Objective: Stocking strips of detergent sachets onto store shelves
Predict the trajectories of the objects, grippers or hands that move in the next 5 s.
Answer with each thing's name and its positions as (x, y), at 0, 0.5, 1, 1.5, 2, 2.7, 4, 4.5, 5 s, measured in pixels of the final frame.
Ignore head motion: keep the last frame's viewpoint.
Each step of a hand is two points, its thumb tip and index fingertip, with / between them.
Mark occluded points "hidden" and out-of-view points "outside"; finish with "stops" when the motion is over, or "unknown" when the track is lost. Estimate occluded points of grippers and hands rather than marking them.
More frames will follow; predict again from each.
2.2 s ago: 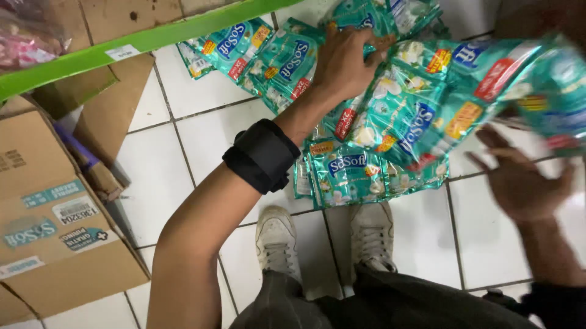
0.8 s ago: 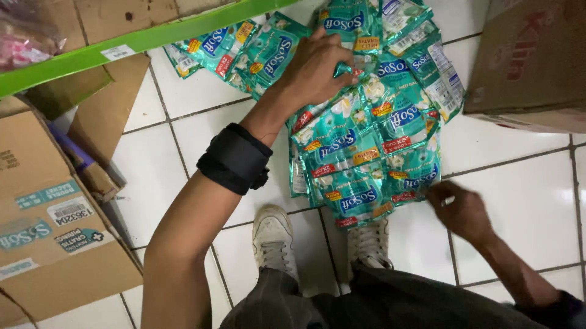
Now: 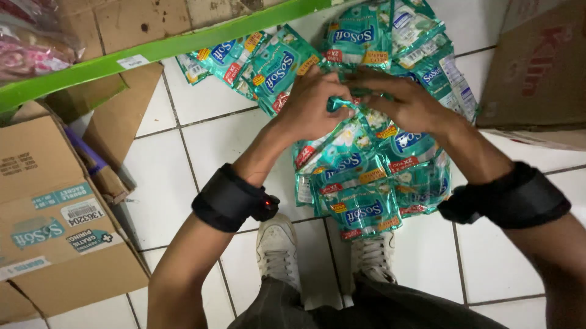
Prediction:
teal SoSoft detergent sachet strip: (417, 114) (411, 112) (404, 117) (404, 118) (406, 119) (404, 121) (407, 122) (409, 117) (406, 113)
teal SoSoft detergent sachet strip: (298, 96) (294, 99) (287, 101) (287, 102) (289, 103) (286, 105) (298, 115) stops
left hand: (347, 113)/(346, 102) (335, 120)/(324, 103) (342, 123)/(339, 111) (339, 121)/(335, 113) (341, 124)/(339, 115) (345, 135)/(339, 122) (354, 139)/(361, 138) (364, 144)/(362, 137) (361, 160)/(355, 155)
right hand: (364, 100)/(351, 83) (349, 110)/(357, 105) (354, 108)/(366, 109) (349, 108)/(359, 110) (352, 104)/(362, 106) (351, 104)/(363, 106) (365, 116)/(367, 107) (362, 128)/(366, 107) (372, 139)/(378, 104)

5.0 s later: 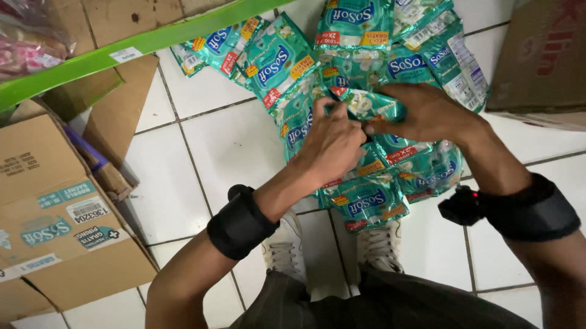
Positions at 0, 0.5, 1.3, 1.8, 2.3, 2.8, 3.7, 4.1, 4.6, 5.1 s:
teal SoSoft detergent sachet strip: (407, 101) (407, 99) (426, 101) (426, 98) (427, 96) (429, 95) (422, 97) (419, 103) (426, 93) (416, 99)
teal SoSoft detergent sachet strip: (295, 110) (296, 110) (304, 109) (307, 108) (303, 109) (302, 108) (300, 110) (301, 113) (295, 109) (305, 142)
left hand: (361, 151)/(355, 146) (346, 151)/(349, 158) (384, 154)/(384, 154) (389, 161)/(391, 163) (382, 175)/(385, 177) (378, 171)/(373, 172) (369, 179)/(371, 179) (372, 182)/(373, 184) (378, 168)/(389, 162) (324, 128)/(324, 123)
right hand: (372, 128)/(378, 92) (390, 126)/(406, 89) (454, 115)/(463, 112) (447, 107)/(452, 98) (449, 104)/(453, 98) (461, 119)/(454, 108) (445, 158)/(440, 150) (449, 158)/(446, 149) (468, 121)/(465, 112) (447, 91)/(458, 93)

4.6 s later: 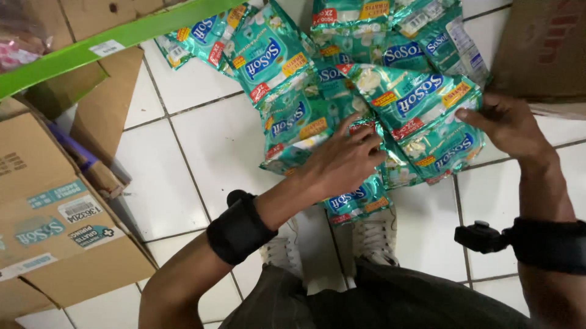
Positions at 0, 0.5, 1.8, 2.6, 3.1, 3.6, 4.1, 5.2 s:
teal SoSoft detergent sachet strip: (417, 96) (407, 102) (409, 115) outside hidden hidden hidden hidden
teal SoSoft detergent sachet strip: (289, 111) (302, 147) outside stops
left hand: (371, 169)/(382, 163) (317, 128)/(317, 124) (221, 10)/(227, 7) unknown
right hand: (458, 123)/(455, 115) (436, 94)/(447, 96) (384, 83)/(378, 95) unknown

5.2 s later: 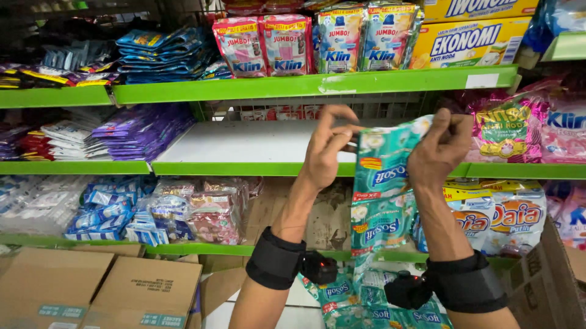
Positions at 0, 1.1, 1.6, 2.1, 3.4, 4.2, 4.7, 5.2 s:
teal SoSoft detergent sachet strip: (383, 215) (360, 184) (320, 184) (305, 210) (379, 175) (364, 170) (388, 232) (367, 251)
left hand: (347, 135)/(353, 120) (348, 140)/(328, 116) (295, 107)/(261, 81) (257, 104)/(221, 81) (357, 162)/(360, 152) (352, 150)/(344, 147) (387, 213)/(376, 194) (358, 224)/(355, 217)
right hand: (443, 111)/(438, 127) (367, 145)/(369, 132) (346, 244)/(340, 230) (337, 264)/(333, 250) (404, 139)/(401, 132) (387, 153)/(381, 152) (411, 208)/(407, 215) (386, 275)/(378, 264)

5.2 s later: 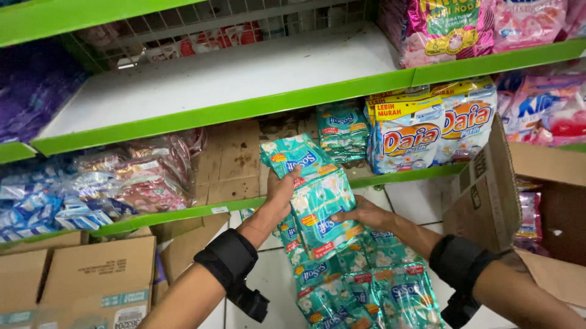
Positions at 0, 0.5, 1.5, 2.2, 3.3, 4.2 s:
teal SoSoft detergent sachet strip: (313, 194) (319, 146) (334, 116) (330, 108) (336, 111) (339, 148)
left hand: (300, 166)/(297, 159) (295, 117)/(296, 115) (326, 108)/(321, 108) (333, 113)/(327, 107) (346, 141)/(324, 111) (306, 166)/(302, 144)
right hand: (334, 215)/(328, 203) (343, 165)/(340, 158) (359, 127)/(356, 130) (366, 137)/(360, 136) (366, 130)/(356, 138) (352, 234)/(358, 226)

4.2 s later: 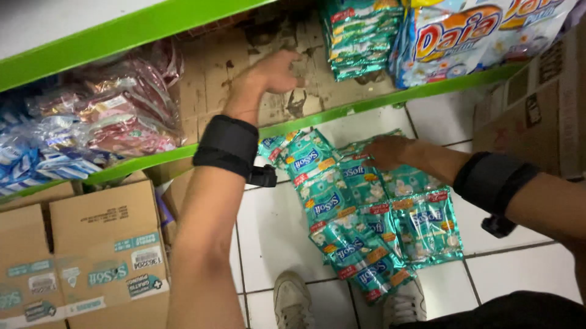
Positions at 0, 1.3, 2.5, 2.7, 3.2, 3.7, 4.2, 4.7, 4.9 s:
teal SoSoft detergent sachet strip: (328, 201) (319, 91) (336, 65) (315, 35) (338, 36) (346, 31) (339, 33) (329, 30) (345, 25)
left hand: (307, 86)/(300, 55) (283, 111)/(305, 80) outside outside outside outside outside outside outside
right hand: (364, 166)/(371, 156) (352, 40)/(361, 47) outside outside outside outside outside outside outside

